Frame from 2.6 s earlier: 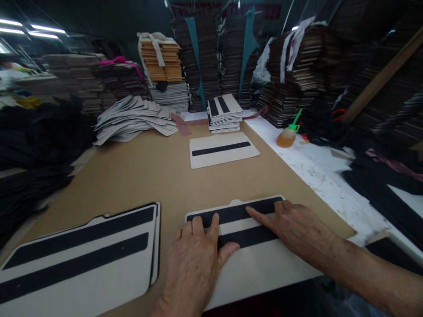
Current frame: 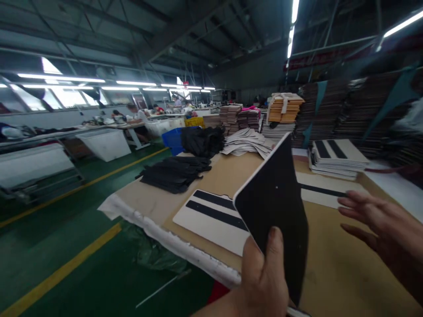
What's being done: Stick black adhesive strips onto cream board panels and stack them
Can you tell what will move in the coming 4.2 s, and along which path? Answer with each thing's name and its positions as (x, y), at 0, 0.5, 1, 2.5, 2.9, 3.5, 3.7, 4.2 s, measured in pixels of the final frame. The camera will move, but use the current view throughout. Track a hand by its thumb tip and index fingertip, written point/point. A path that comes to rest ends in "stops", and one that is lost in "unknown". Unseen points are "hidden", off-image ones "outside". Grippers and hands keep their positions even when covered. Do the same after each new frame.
cream board panel with black back: (274, 216) (225, 219) (220, 222) (220, 219) (220, 219) (224, 215) stops
left hand: (271, 233)/(272, 221) (200, 207)/(197, 200) (179, 214)/(171, 205) (192, 229)/(187, 209) (192, 229)/(185, 208) (186, 217)/(183, 200) (217, 203)/(216, 188) (306, 205)/(296, 191)

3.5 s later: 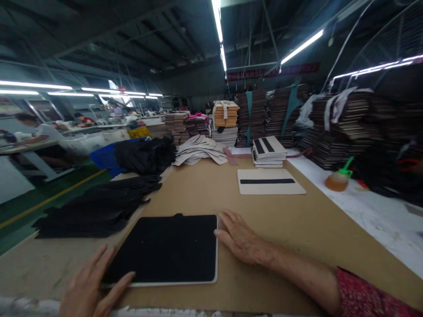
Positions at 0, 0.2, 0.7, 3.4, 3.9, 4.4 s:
cream board panel with black back: (269, 181) (269, 181) (266, 181) (268, 254) (282, 265) (308, 289)
black adhesive strip: hidden hidden hidden hidden outside (291, 310)
left hand: (122, 270)/(115, 246) (161, 236)/(158, 217) (255, 202)/(245, 191) unknown
right hand: (216, 233)/(219, 215) (258, 207)/(257, 198) (295, 190)/(295, 186) outside outside outside

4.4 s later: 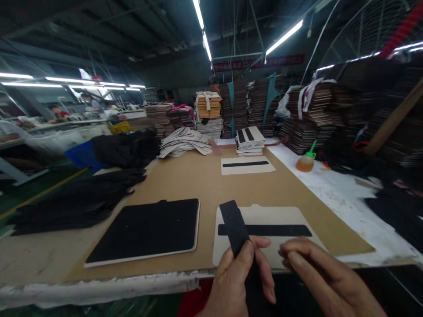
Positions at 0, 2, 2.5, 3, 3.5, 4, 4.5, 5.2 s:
black adhesive strip: (246, 255) (398, 245) (348, 231) (271, 224) (256, 224) stops
black adhesive strip: (246, 257) (224, 252) (223, 273) (208, 266) stops
left hand: (249, 242)/(265, 243) (247, 243)/(253, 228) (240, 268)/(252, 242) (230, 251)/(234, 236) (226, 242)/(230, 233) (228, 244)/(229, 230) (228, 247)/(227, 229) (228, 249)/(227, 230)
right hand: (285, 262)/(278, 261) (377, 228)/(369, 214) (326, 216)/(321, 212) (246, 217)/(245, 218) (234, 219)/(230, 222) (232, 219)/(230, 223) stops

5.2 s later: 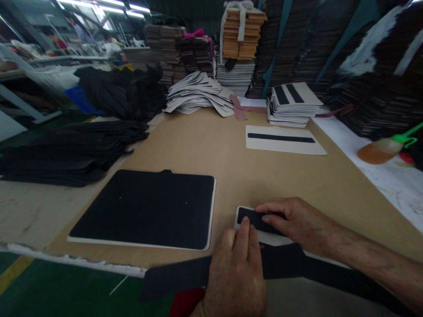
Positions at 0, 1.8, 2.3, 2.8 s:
black adhesive strip: (301, 234) (289, 228) (287, 226) (297, 227)
black adhesive strip: (225, 269) hidden hidden (256, 255)
right hand: (263, 218)/(253, 222) (375, 242)/(382, 242) (370, 241)/(375, 244) (376, 245)/(360, 248)

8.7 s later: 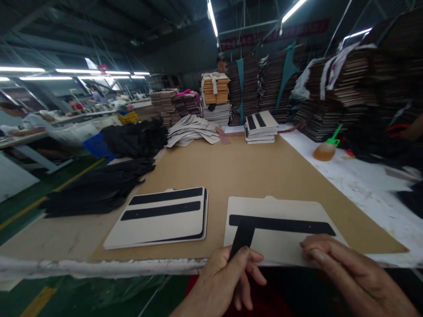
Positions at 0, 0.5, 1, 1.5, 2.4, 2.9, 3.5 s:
black adhesive strip: (240, 251) (276, 258) (312, 262) (295, 236) (277, 207) (275, 207) (273, 206)
left hand: (249, 244)/(261, 260) (284, 265)/(290, 282) (319, 295)/outside (261, 231)/(257, 220) (244, 227)/(246, 225) (244, 229)/(241, 215) (247, 231)/(243, 215)
right hand: (308, 256)/(305, 263) (294, 228)/(287, 239) (324, 236)/(313, 242) unknown

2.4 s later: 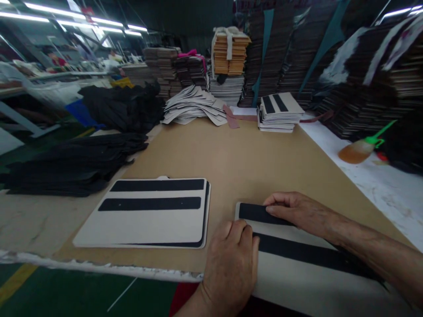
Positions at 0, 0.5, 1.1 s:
left hand: (255, 239)/(256, 235) (253, 239)/(250, 222) (256, 242)/(251, 219)

